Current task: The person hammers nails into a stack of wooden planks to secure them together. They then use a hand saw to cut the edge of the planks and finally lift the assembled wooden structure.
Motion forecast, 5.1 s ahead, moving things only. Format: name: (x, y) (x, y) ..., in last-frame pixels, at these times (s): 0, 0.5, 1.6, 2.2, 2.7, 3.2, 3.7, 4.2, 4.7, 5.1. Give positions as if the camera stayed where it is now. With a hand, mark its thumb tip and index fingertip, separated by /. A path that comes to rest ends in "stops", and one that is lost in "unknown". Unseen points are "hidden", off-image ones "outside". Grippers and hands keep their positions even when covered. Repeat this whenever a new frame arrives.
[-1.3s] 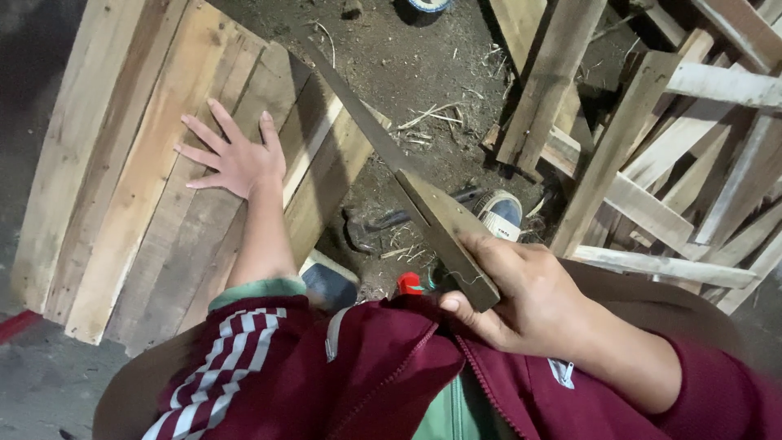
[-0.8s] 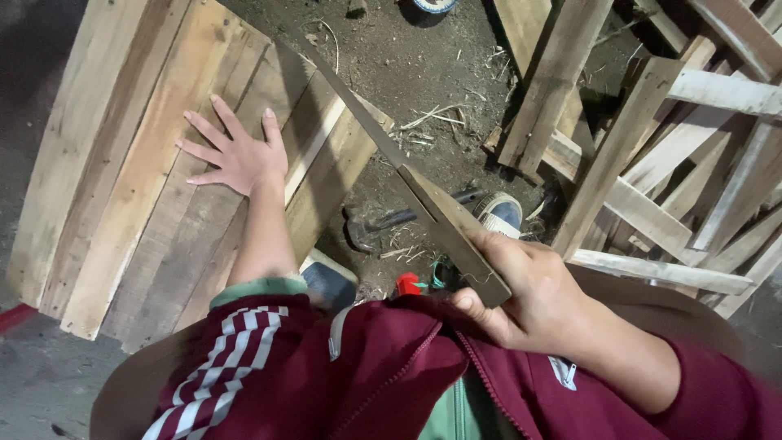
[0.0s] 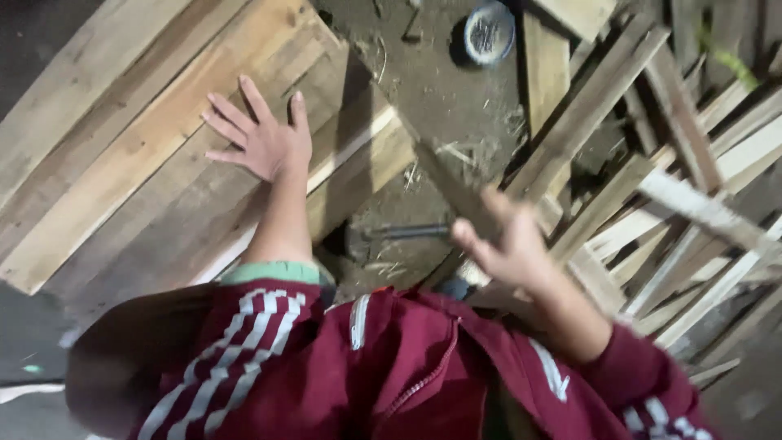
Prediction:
hand saw: (425, 153) (453, 185) (558, 12) (508, 51) stops
assembled wooden plank panel: (195, 141) (195, 141) (195, 141) (195, 141) (206, 172) (216, 149) (188, 176) (196, 199) (257, 163) (243, 180)
left hand: (296, 96)/(238, 81) (299, 100)/(243, 89) (92, 193)/(80, 170) (123, 338)/(138, 325) (100, 332)/(138, 304) (103, 299)/(142, 289) (57, 312)/(93, 313) (64, 329)/(91, 321) (42, 324)/(88, 297) outside/(56, 305)
right hand: (457, 234)/(459, 222) (532, 289)/(528, 270) (512, 145)/(535, 129) (451, 130)/(458, 107) (407, 131)/(420, 110) (422, 91)/(433, 94) (381, 81)/(406, 81) (411, 130)/(418, 151) (483, 138)/(495, 135) (466, 149)/(476, 147)

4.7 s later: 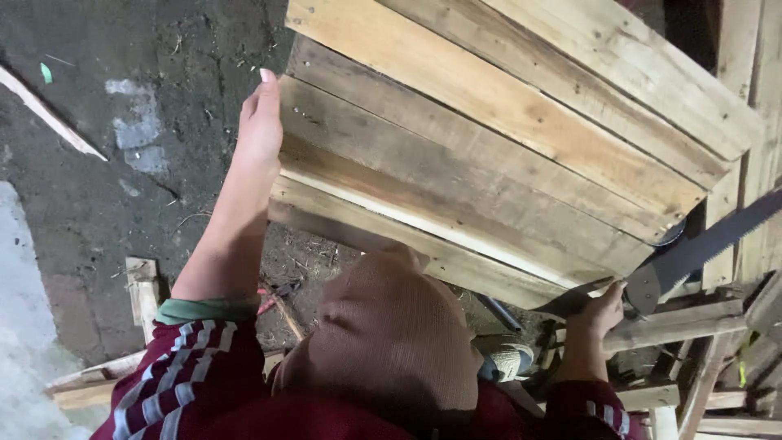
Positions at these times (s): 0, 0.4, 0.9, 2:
assembled wooden plank panel: (489, 141) (478, 142) (481, 140) (434, 136)
left hand: (265, 69)/(266, 84) (212, 70)/(272, 66) (204, 60)/(275, 63) (242, 117)/(242, 124)
right hand: (622, 280)/(613, 284) (603, 276)/(595, 280) (599, 276)/(587, 281) (681, 227)/(603, 217)

